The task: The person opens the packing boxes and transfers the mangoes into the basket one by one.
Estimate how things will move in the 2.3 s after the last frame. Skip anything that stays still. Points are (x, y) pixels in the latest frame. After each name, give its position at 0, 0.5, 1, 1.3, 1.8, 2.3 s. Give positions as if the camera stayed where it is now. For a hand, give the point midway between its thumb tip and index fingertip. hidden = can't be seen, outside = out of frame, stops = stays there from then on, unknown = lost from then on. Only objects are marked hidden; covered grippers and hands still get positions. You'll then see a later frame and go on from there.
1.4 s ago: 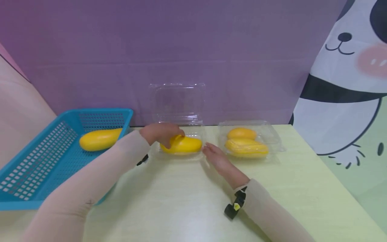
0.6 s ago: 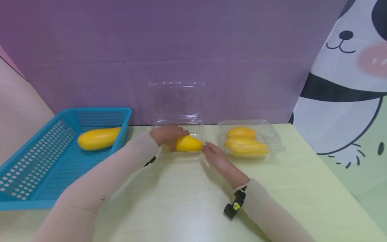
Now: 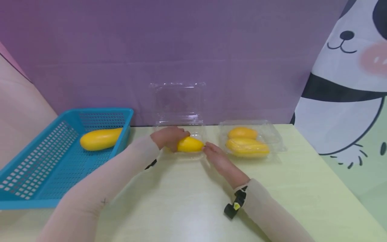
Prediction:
large yellow mango: (184, 145) (184, 144) (184, 145) (184, 144) (181, 139) (173, 129)
left hand: (184, 144) (185, 143) (186, 143) (186, 143) (181, 139) (174, 131)

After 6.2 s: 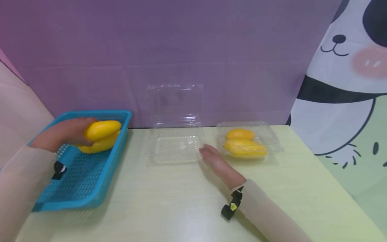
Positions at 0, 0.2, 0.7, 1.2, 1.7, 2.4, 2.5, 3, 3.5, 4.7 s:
large yellow mango: (96, 132) (95, 134) (92, 142) (91, 145) (93, 146) (93, 149) (93, 150) (93, 153) (91, 154) (92, 160)
left hand: (98, 134) (97, 136) (96, 143) (97, 146) (97, 147) (97, 150) (97, 150) (98, 153) (98, 153) (99, 146)

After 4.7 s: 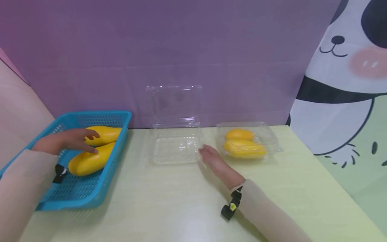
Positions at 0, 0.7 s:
left hand: (100, 146) (103, 137)

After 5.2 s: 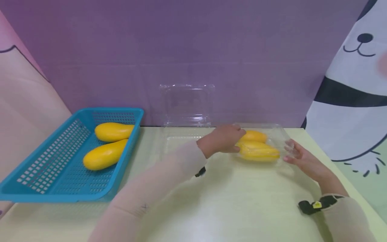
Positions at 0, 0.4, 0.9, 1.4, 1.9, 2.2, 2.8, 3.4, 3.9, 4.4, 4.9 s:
left hand: (243, 142) (247, 150) (250, 149) (250, 149) (249, 146) (249, 156) (250, 155) (248, 154) (253, 156) (271, 150) (278, 150)

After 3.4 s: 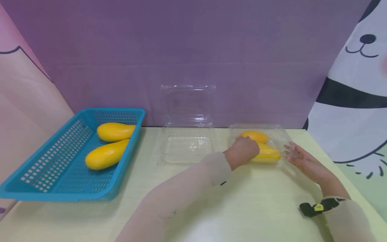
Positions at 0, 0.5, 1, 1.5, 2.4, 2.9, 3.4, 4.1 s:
left hand: (249, 155) (253, 157) (272, 151) (279, 151) (290, 154) (290, 155) (286, 153) (269, 151)

